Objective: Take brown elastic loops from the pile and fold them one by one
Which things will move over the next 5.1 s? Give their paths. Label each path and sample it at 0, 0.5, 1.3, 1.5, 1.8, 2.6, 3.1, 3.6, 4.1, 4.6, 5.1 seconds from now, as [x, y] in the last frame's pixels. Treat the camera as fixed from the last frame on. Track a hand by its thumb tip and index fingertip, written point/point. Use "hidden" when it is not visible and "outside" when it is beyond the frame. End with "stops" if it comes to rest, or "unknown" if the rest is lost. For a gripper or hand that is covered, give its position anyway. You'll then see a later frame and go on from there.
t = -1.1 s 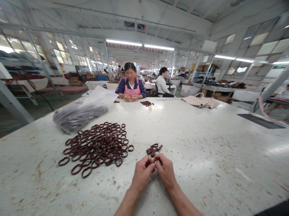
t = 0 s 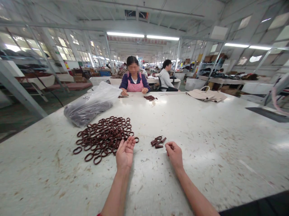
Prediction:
brown elastic loop: [159, 146] [158, 147] [154, 152] [152, 152] [155, 151] [155, 150] hidden hidden hidden hidden hidden
brown elastic loop: hidden hidden hidden hidden hidden [158, 144] [158, 144] [152, 150] [154, 153] [155, 152] [158, 149]
left hand: [127, 142]/[125, 141] [147, 148]/[146, 142] [154, 152]/[154, 148] [154, 152]/[155, 148] [157, 152]/[157, 150] [154, 153]/[154, 153] [130, 140]/[118, 137] [150, 151]/[152, 146] [154, 152]/[155, 154] [153, 151]/[154, 152] [158, 150]/[156, 153]
right hand: [166, 146]/[166, 148] [160, 149]/[158, 148] [156, 156]/[154, 155] [155, 157]/[152, 157] [158, 154]/[156, 155] [158, 153]/[156, 152] [163, 148]/[159, 143] [156, 150]/[155, 151] [156, 152]/[158, 151] [159, 155]/[157, 150] [160, 150]/[160, 150]

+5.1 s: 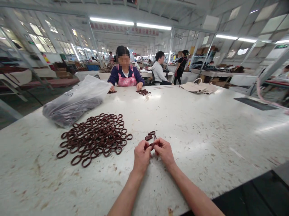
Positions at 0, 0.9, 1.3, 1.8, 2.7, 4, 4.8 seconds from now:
brown elastic loop: [149, 139] [149, 139] [152, 145] [155, 150] [152, 150] [145, 145] [151, 144]
left hand: [152, 146]/[150, 150] [127, 138]/[118, 132] [147, 148]/[149, 142] [152, 154]/[153, 155] [147, 149]/[146, 152] [146, 146]/[147, 145] [154, 146]/[152, 146]
right hand: [154, 146]/[154, 146] [157, 142]/[155, 140] [154, 149]/[154, 150] [155, 149]/[154, 153] [154, 146]/[157, 148] [149, 149]/[149, 148] [156, 148]/[155, 147]

